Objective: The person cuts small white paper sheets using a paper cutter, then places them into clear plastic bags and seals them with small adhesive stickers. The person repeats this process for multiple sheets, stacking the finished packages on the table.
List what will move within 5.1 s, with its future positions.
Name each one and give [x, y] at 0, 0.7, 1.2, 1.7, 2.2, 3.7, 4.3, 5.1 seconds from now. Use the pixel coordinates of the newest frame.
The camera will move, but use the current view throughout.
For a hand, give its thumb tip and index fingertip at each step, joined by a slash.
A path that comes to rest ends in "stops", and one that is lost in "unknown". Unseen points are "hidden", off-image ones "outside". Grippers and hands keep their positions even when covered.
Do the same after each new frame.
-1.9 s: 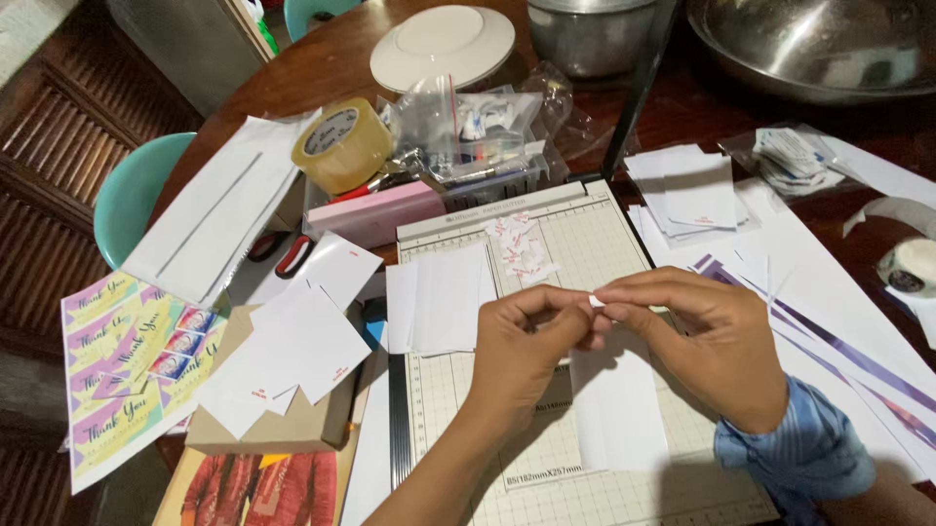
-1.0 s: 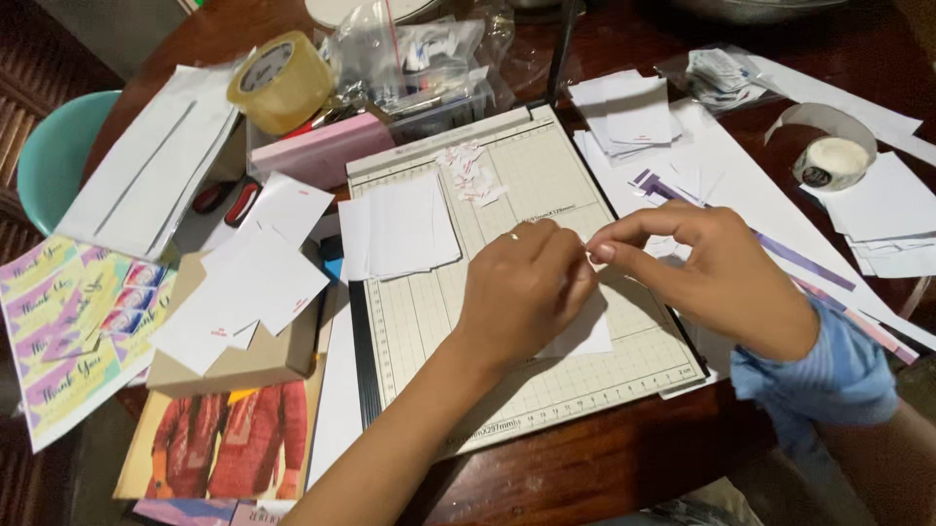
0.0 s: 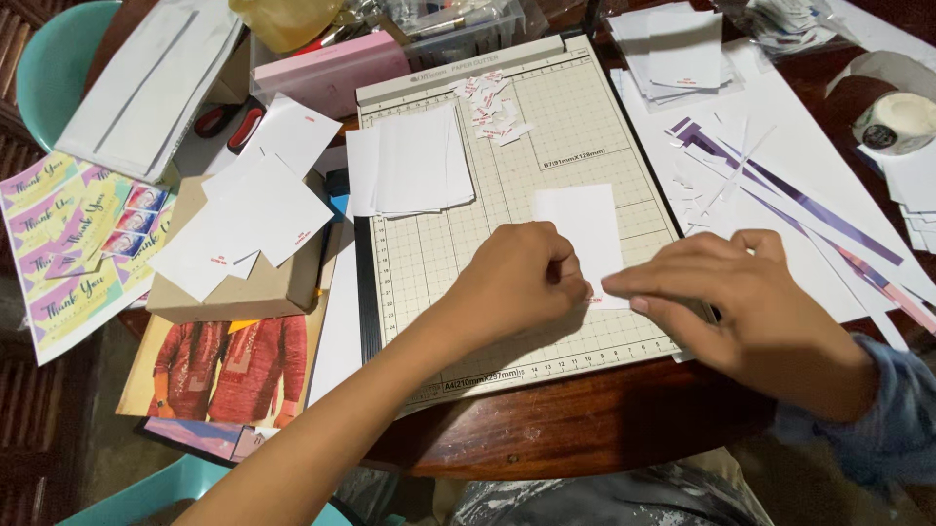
small white paper card: [581, 243] [581, 243] [629, 299] outside hidden [699, 34] stops
small white paper card: hidden hidden hidden [411, 156] [577, 253] stops
tiny red-print sticker: [597, 300] [585, 303] hidden hidden hidden [696, 63] stops
tiny red-print sticker: hidden hidden hidden hidden hidden [523, 123] [554, 112] [543, 128]
left hand: [580, 291]/[560, 297] [572, 299]/[526, 313] [428, 230]/[434, 203] [404, 198]/[401, 189] [600, 333]/[588, 317] [515, 131]/[509, 136] [534, 117]/[544, 118] [532, 129]/[546, 135]
right hand: [638, 321]/[611, 288] [619, 377]/[601, 313] [696, 337]/[679, 325] outside [615, 111]/[612, 95] [527, 133]/[522, 115] [566, 117]/[558, 100] [558, 141]/[550, 122]

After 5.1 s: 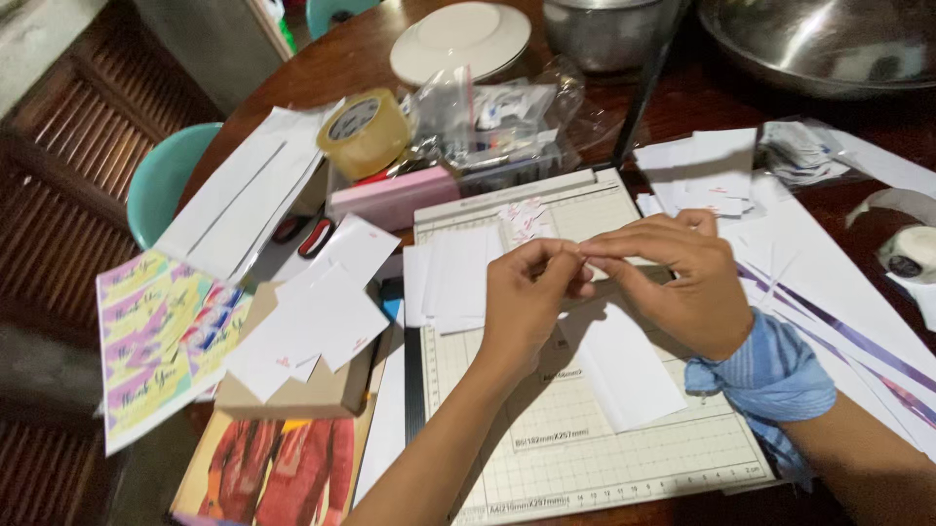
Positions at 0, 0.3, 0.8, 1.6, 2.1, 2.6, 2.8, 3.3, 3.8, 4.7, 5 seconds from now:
tiny red-print sticker: [582, 256] [583, 258] [582, 256] [586, 257] [595, 252] [598, 250] [598, 249] [598, 251] [598, 251] [712, 284] [756, 297]
left hand: [571, 254]/[584, 258] [573, 257]/[587, 259] [573, 258]/[586, 258] [577, 256]/[587, 261] [583, 257]/[594, 255] [584, 257]/[597, 256] [584, 256]/[597, 256] [581, 258]/[594, 258] [582, 261]/[595, 258] [714, 276]/[700, 271] [747, 288]/[752, 312]
right hand: [596, 269]/[589, 254] [602, 265]/[594, 248] [601, 269]/[592, 253] [607, 270]/[599, 254] [613, 263]/[606, 249] [614, 263]/[607, 245] [615, 263]/[608, 246] [615, 263]/[608, 246] [614, 263]/[607, 248] [862, 208]/[843, 207] [774, 289]/[763, 243]

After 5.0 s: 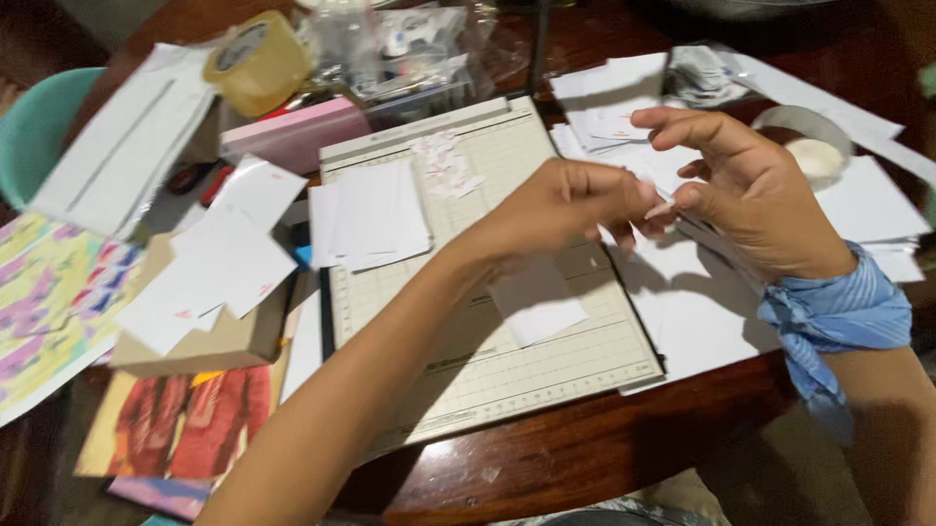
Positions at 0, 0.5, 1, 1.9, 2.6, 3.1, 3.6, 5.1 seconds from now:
small white paper card: [532, 297] [532, 297] [532, 297] [576, 321] outside [659, 25] [619, 79] [619, 79]
small white paper card: hidden hidden hidden hidden [358, 203] [500, 290] [510, 291] [552, 257]
tiny red-print sticker: [658, 209] [539, 321] [545, 321] hidden hidden hidden [615, 106] [615, 106]
left hand: [643, 197]/[651, 223] [525, 316]/[521, 325] [531, 326]/[517, 333] [418, 249]/[402, 249] [369, 244]/[365, 238] [518, 364]/[517, 345] [520, 368]/[522, 348] [487, 204]/[494, 200]
right hand: [666, 195]/[658, 151] [592, 352]/[555, 329] [597, 360]/[551, 322] [607, 410]/[589, 374] outside [605, 121]/[600, 98] [493, 228]/[494, 218] [507, 219]/[497, 198]

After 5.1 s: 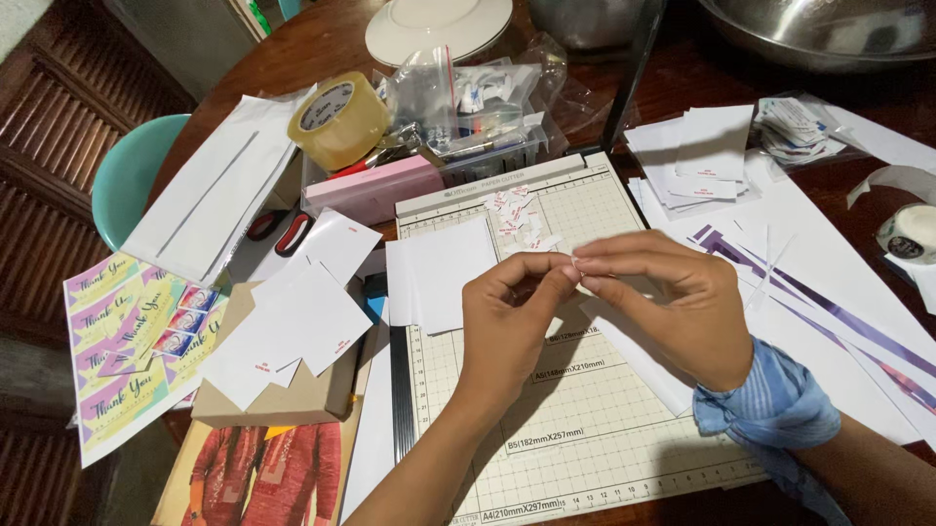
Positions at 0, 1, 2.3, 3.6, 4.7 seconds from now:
tiny red-print sticker: [575, 266] [577, 275] hidden [667, 375] hidden
left hand: [571, 273]/[577, 268] [566, 280]/[577, 278] [744, 232]/[724, 236] [642, 368]/[647, 368] [662, 386]/[659, 358]
right hand: [592, 291]/[583, 268] [594, 297]/[585, 273] [860, 189]/[844, 183] [702, 427]/[674, 385] [717, 439]/[685, 385]

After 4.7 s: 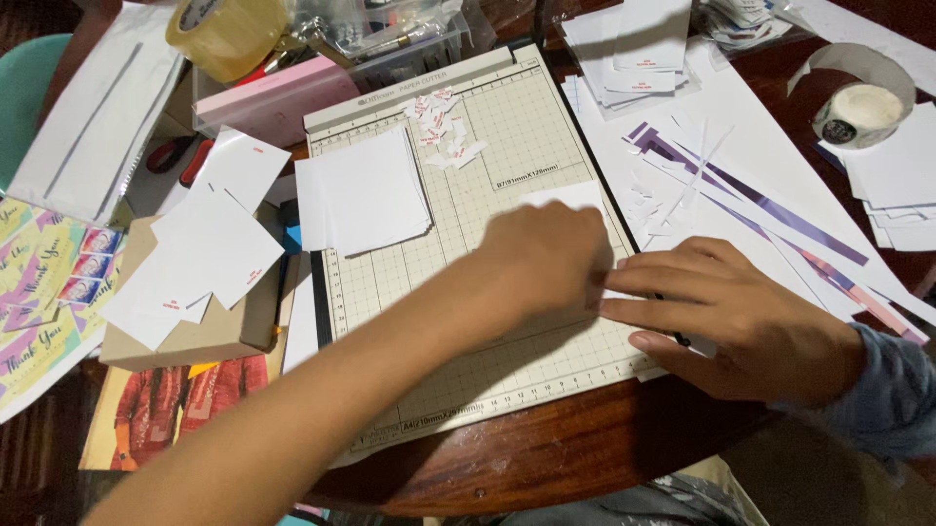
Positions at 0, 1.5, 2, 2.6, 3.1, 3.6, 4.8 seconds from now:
small white paper card: hidden [489, 284] [515, 295] stops
tiny red-print sticker: hidden hidden [465, 163] [494, 170] [517, 179] [519, 181] [539, 201]
left hand: [587, 307]/[585, 278] [518, 333]/[507, 305] [501, 263]/[501, 256] [479, 165]/[493, 171] [505, 180]/[522, 183] [504, 188]/[522, 187] [522, 211]/[531, 212]
right hand: [635, 354]/[606, 304] [531, 156]/[526, 139] [473, 159]/[474, 155] [505, 179]/[494, 161] [528, 194]/[514, 171] [537, 193]/[523, 174] [573, 201]/[562, 186]

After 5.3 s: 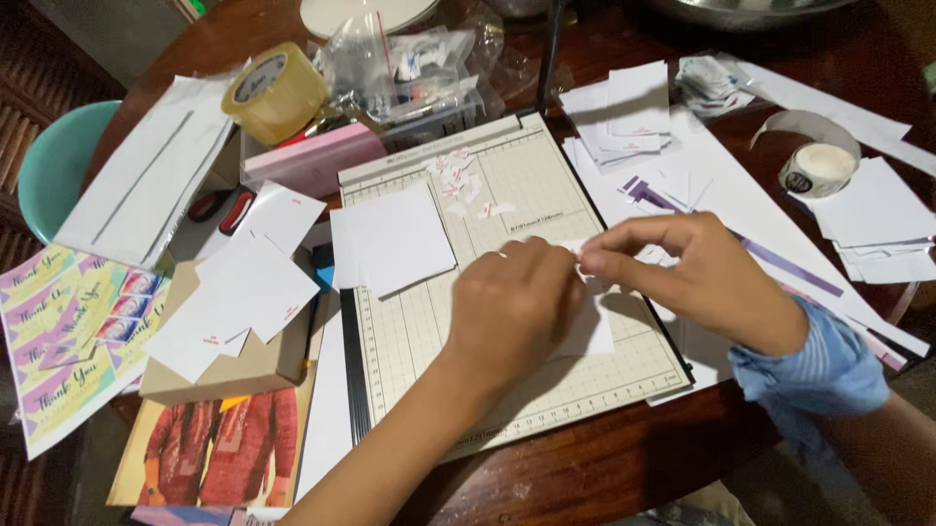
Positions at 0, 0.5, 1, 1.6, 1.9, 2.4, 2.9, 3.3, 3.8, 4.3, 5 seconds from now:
small white paper card: [582, 310] [582, 310] [582, 310] [582, 310] [597, 351] [677, 4] [615, 109] stops
small white paper card: [404, 238] [404, 238] [404, 238] [404, 238] [404, 238] [396, 239] [396, 237] [403, 239] [554, 320] stops
tiny red-print sticker: [581, 263] [577, 315] [577, 343] [570, 350] hidden hidden hidden hidden hidden hidden hidden
left hand: [569, 269]/[556, 276] [562, 315]/[551, 315] [559, 340]/[541, 345] [553, 351]/[523, 327] [456, 296]/[445, 256] [402, 283]/[404, 272] [395, 261]/[388, 260] [386, 251]/[392, 221] [579, 398]/[569, 395] [522, 234]/[521, 233] [531, 215]/[523, 214]
right hand: [605, 274]/[595, 268] [594, 324]/[581, 315] [641, 374]/[604, 346] [610, 410]/[587, 355] [645, 425]/[617, 387] [732, 31]/[727, 28] [622, 141]/[614, 131] [546, 194]/[544, 179] [526, 216]/[526, 208] [545, 232]/[531, 225] [554, 223]/[545, 213]

